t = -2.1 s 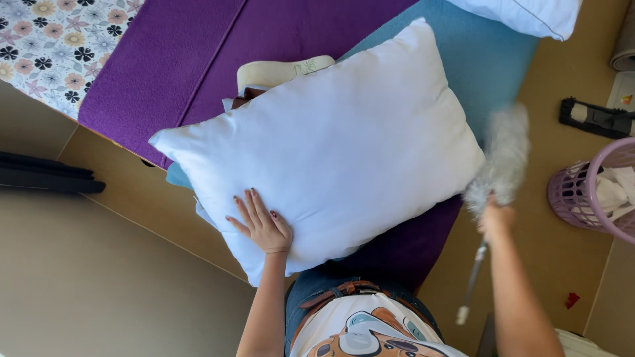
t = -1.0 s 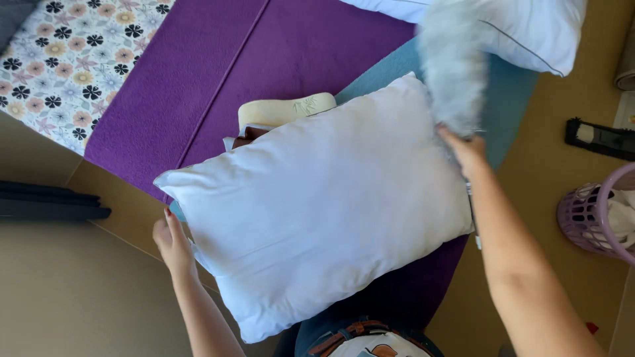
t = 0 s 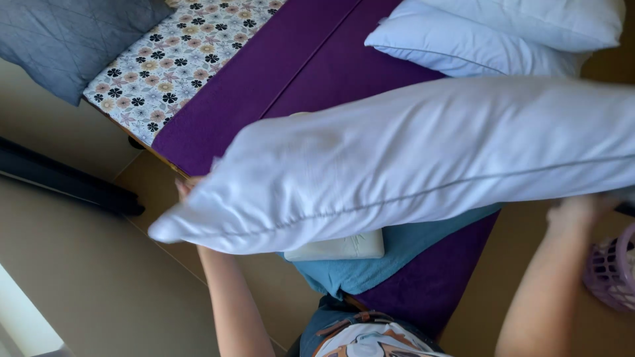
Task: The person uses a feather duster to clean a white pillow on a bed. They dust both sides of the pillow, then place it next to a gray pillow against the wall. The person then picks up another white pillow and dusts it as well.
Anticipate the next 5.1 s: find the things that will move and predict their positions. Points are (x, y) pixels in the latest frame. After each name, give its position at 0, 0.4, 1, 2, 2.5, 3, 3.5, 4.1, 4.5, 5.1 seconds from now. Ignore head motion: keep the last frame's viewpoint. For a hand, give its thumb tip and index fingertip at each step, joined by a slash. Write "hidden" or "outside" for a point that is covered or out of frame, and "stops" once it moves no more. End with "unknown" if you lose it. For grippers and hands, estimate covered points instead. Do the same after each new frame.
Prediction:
white pillow: (397, 164) (365, 237) (357, 235) (358, 239) (351, 247) (375, 259) (377, 258) (371, 239) (363, 259) (362, 264)
gray feather duster: (483, 213) (484, 242) (314, 295) (550, 340) (507, 313) (410, 249) (469, 261) (280, 295) (532, 239) (508, 230)
left hand: (235, 204)/(232, 195) (291, 304)/(288, 295) (270, 302)/(274, 303) (266, 297)/(262, 286) (280, 262)/(241, 253) (285, 274)/(255, 260) (285, 277)/(256, 262) (289, 280)/(266, 267) (283, 294)/(254, 280) (268, 294)/(240, 279)
right hand: (608, 164)/(613, 156) (456, 303)/(469, 295) (385, 325)/(380, 305) outside (476, 356)/outside (409, 327)/(413, 326) (468, 325)/(474, 328) (356, 317)/(355, 300) (517, 271)/(521, 284) (491, 262)/(498, 270)

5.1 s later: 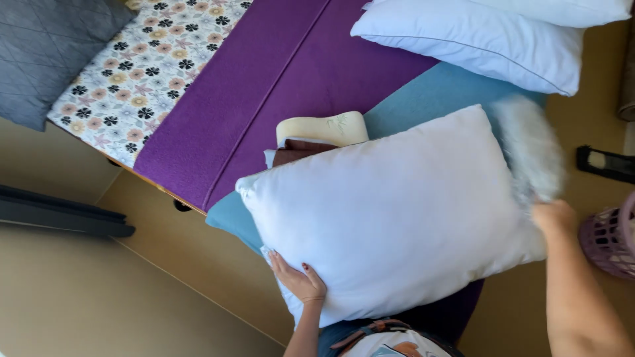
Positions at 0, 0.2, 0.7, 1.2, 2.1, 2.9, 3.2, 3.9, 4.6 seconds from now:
white pillow: (389, 216) (381, 207) (392, 209) (423, 197) (419, 196) (461, 188) (565, 133) (360, 200) (556, 124)
gray feather duster: (530, 159) (541, 160) (366, 178) (356, 338) (372, 251) outside outside (521, 130) hidden
left hand: (303, 260)/(274, 251) (303, 259)/(274, 250) (305, 265)/(276, 253) (330, 346)/(334, 340) (305, 309)/(300, 299) (390, 203)/(366, 198) (473, 129)/(479, 140) (296, 331)/(273, 280) (634, 241)/(575, 179)
right hand: (517, 194)/(525, 201) (529, 211)/(535, 219) (416, 250)/(411, 239) (418, 336)/(418, 328) (457, 305)/(453, 280) outside outside (498, 203)/(509, 181) outside/(625, 99)

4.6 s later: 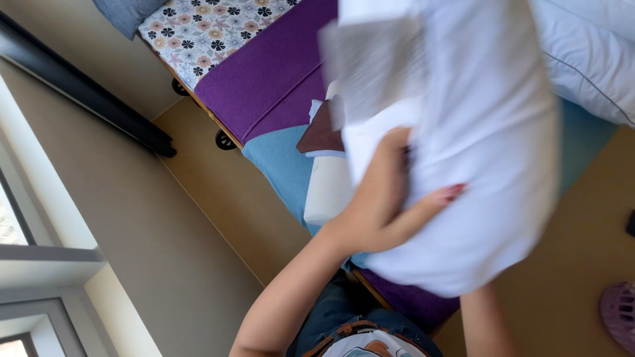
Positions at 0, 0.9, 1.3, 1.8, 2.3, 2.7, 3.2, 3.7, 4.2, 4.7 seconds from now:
white pillow: (456, 129) (482, 139) (443, 131) (334, 181) (341, 177) (346, 178) (343, 175) (347, 183) (284, 137) outside
left hand: (447, 195)/(425, 136) (400, 237)/(403, 236) (299, 203)/(311, 226) (251, 227)/(250, 233) (252, 232)/(248, 231) (253, 231)/(247, 230) (250, 231)/(240, 231) (239, 228)/(234, 230) (117, 224)/(122, 214) (102, 137)/(78, 117)
right hand: (520, 176)/(527, 148) (590, 175)/(579, 108) (621, 160)/(577, 105) (447, 245)/(435, 245) (482, 146)/(485, 153) (481, 152)/(488, 158) (481, 159)/(506, 154) (476, 166)/(475, 172) (461, 110)/(456, 111) (141, 15)/(146, 3)

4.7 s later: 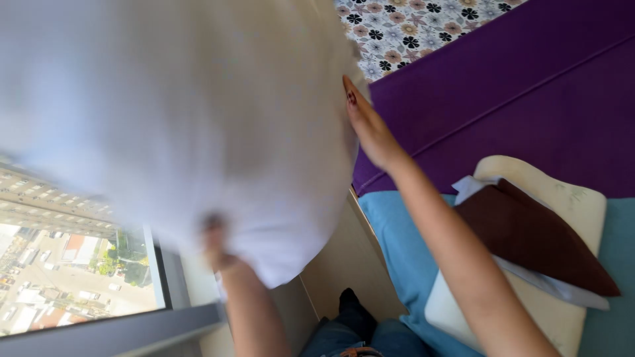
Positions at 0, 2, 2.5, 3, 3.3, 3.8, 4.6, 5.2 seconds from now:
white pillow: (189, 124) (309, 22) (351, 32) (356, 39) stops
gray patterned pillow: (425, 261) (425, 261) (425, 261) (425, 261) outside outside outside outside
left hand: (274, 223)/(255, 198) (235, 20)/(244, 34) (270, 30)/(279, 38) (270, 33)/(247, 27) (255, 18)/(238, 17) (258, 12)/(255, 17) (271, 49)/(266, 45) (241, 79)/(246, 82)

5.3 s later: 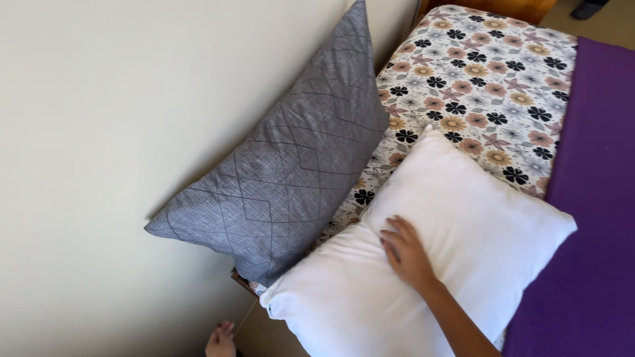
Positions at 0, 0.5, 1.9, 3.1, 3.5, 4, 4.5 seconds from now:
white pillow: (427, 258) (408, 241) (353, 190) (368, 200) (379, 208) (360, 208) (350, 205)
left hand: (221, 317)/(229, 312) (281, 269)/(287, 275) (244, 282)/(224, 268) (252, 267)/(257, 267) (275, 287)/(284, 284) (226, 325)/(239, 329) (215, 307)/(212, 312)
right hand: (385, 245)/(382, 235) (460, 260)/(501, 276) (416, 237)/(400, 243) (419, 254)/(419, 262) (428, 251)/(407, 255) (422, 255)/(407, 259) (425, 279)/(407, 279)

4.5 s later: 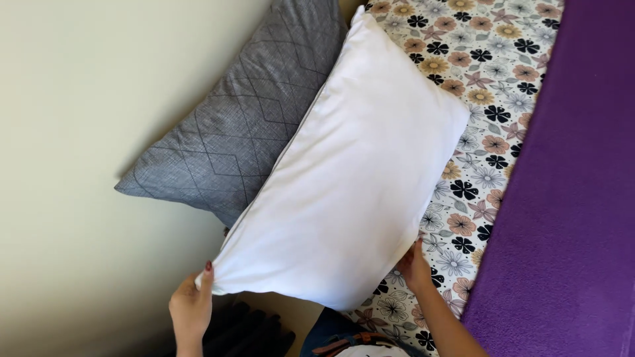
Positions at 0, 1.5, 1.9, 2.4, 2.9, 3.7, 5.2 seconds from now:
white pillow: (342, 169) (333, 152) (328, 149) (320, 130) (309, 126) (356, 128) (356, 128)
left hand: (205, 267)/(205, 273) (291, 274)/(287, 269) (342, 261)/(322, 247) (332, 260)/(325, 260) (322, 266)/(321, 269) (478, 310)/(475, 316) outside
right hand: (418, 239)/(401, 241) (395, 275)/(394, 269) (421, 314)/(433, 286) (398, 321)/(407, 300) (402, 330)/(409, 311) outside/(558, 344) outside

